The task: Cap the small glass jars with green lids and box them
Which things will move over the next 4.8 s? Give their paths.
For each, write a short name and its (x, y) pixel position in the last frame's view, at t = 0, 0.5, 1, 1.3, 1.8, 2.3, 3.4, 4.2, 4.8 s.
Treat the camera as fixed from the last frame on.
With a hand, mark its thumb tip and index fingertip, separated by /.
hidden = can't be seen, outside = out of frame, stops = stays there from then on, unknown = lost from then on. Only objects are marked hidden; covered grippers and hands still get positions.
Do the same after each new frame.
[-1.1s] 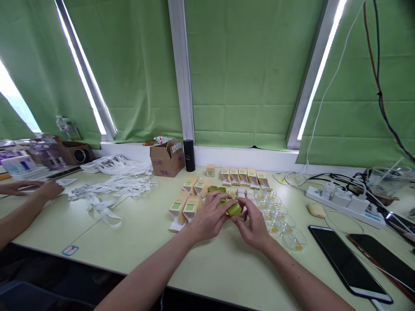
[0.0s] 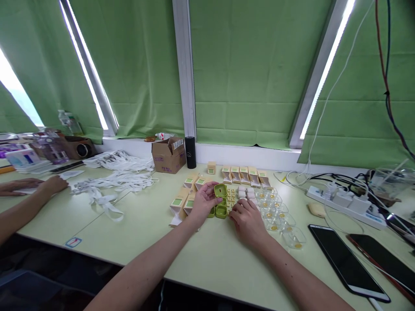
green square lid: (220, 190) (220, 190) (220, 191) (220, 191) (225, 195) (229, 200) (230, 206) stops
left hand: (225, 200)/(217, 185) (225, 200)/(217, 185) (224, 199)/(217, 185) (225, 199)/(217, 185) (228, 204)/(225, 189) (229, 210)/(231, 194) (234, 217)/(236, 201) (231, 213)/(234, 197) (233, 212)/(230, 192)
right hand: (234, 215)/(231, 220) (234, 219)/(229, 222) (234, 217)/(231, 220) (236, 210)/(234, 214) (241, 199)/(238, 200) (239, 202)/(240, 200) (237, 207)/(234, 209) (240, 211)/(233, 203) (237, 211)/(234, 197)

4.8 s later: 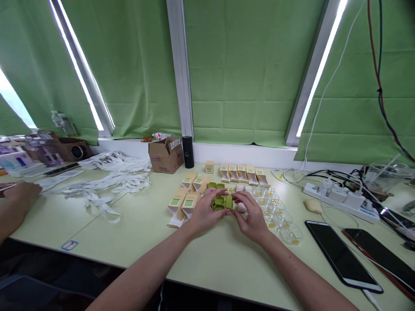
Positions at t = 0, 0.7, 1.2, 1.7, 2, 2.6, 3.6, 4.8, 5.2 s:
left hand: (230, 211)/(227, 191) (225, 202)/(224, 205) (224, 201)/(223, 205) (224, 201)/(222, 205) (223, 201)/(221, 205) (219, 196)/(219, 199) (226, 208)/(230, 195) stops

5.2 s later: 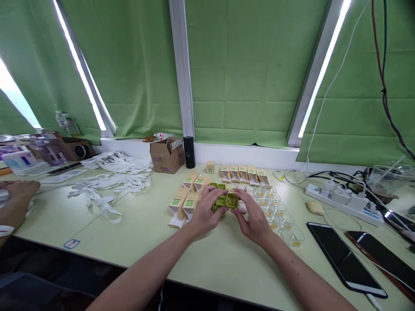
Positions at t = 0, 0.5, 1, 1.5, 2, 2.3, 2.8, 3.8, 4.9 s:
green square lid: (232, 201) (230, 202) (232, 202) (225, 197) (216, 187) (215, 187) (217, 188) (218, 184) (224, 193)
left hand: (227, 207)/(229, 193) (225, 200)/(223, 206) (222, 207)/(228, 191) (225, 205)/(226, 191) (220, 194)/(214, 181) (219, 193)/(214, 181) (220, 195)/(214, 182) (218, 185)/(220, 179) (225, 193)/(225, 186)
right hand: (236, 211)/(234, 193) (236, 212)/(232, 196) (235, 209)/(232, 195) (242, 203)/(240, 192) (253, 207)/(246, 197) (256, 209)/(254, 205) (257, 216)/(254, 214) (238, 192)/(237, 186) (233, 194)/(230, 187)

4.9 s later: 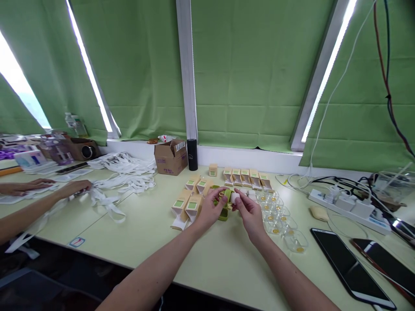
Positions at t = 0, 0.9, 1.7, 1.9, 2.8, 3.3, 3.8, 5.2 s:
left hand: (228, 195)/(227, 189) (235, 207)/(231, 194) (233, 201)/(234, 192) (233, 202)/(235, 195) (232, 199)/(232, 194) (235, 203)/(233, 191) (233, 200)/(234, 193) (225, 206)/(234, 194)
right hand: (236, 197)/(233, 190) (235, 198)/(235, 195) (234, 206)/(232, 193) (235, 206)/(230, 194) (236, 206)/(228, 195) (236, 205)/(229, 193) (233, 205)/(227, 193) (238, 198)/(237, 196)

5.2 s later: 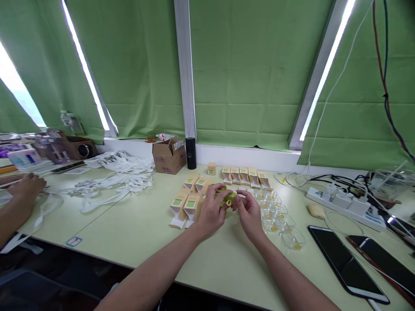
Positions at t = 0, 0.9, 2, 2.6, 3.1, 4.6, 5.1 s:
green square lid: (230, 199) (215, 188) (217, 187) (215, 184) (215, 184) (222, 190) (224, 190)
small white rounded block: (235, 200) (223, 187) (224, 188) (221, 186) (220, 185) (226, 193) (227, 193)
small clear jar: (294, 238) (262, 223) (236, 221) (235, 195) (236, 194) (233, 199) (231, 198)
left hand: (224, 204)/(232, 193) (217, 187)/(222, 190) (218, 187)/(221, 192) (215, 185)/(219, 188) (214, 185)/(218, 188) (222, 189)/(223, 190) (223, 189)/(224, 191)
right hand: (236, 196)/(236, 194) (258, 197)/(257, 198) (242, 225)/(237, 219) (241, 197)/(235, 187) (241, 194)/(238, 192) (233, 198)/(240, 190) (231, 198)/(238, 190)

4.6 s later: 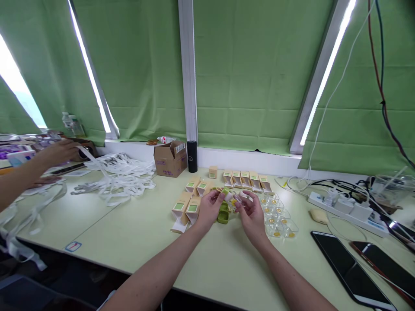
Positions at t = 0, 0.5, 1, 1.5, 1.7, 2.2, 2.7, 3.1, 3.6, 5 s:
green square lid: (225, 194) (227, 194) (228, 195) (230, 196) (234, 195) (234, 195) (233, 196) (241, 194) (237, 196) (238, 222)
small clear jar: (237, 203) (235, 202) (234, 203) (234, 201) (235, 200) (234, 199) (233, 199) (238, 196) (237, 199) (239, 228)
left hand: (225, 193)/(226, 194) (227, 193)/(227, 195) (229, 195)/(228, 195) (227, 194)/(226, 191) (230, 198)/(227, 191) (233, 200)/(229, 193) (233, 201)/(228, 194) (226, 195)/(227, 191) (231, 199)/(228, 192) (228, 201)/(232, 192)
right hand: (236, 202)/(243, 194) (235, 202)/(241, 194) (236, 202)/(242, 194) (237, 201)/(242, 194) (240, 199)/(245, 193) (238, 202)/(239, 191) (233, 206)/(237, 191) (247, 199)/(243, 198) (240, 204)/(242, 194) (252, 205)/(254, 195)

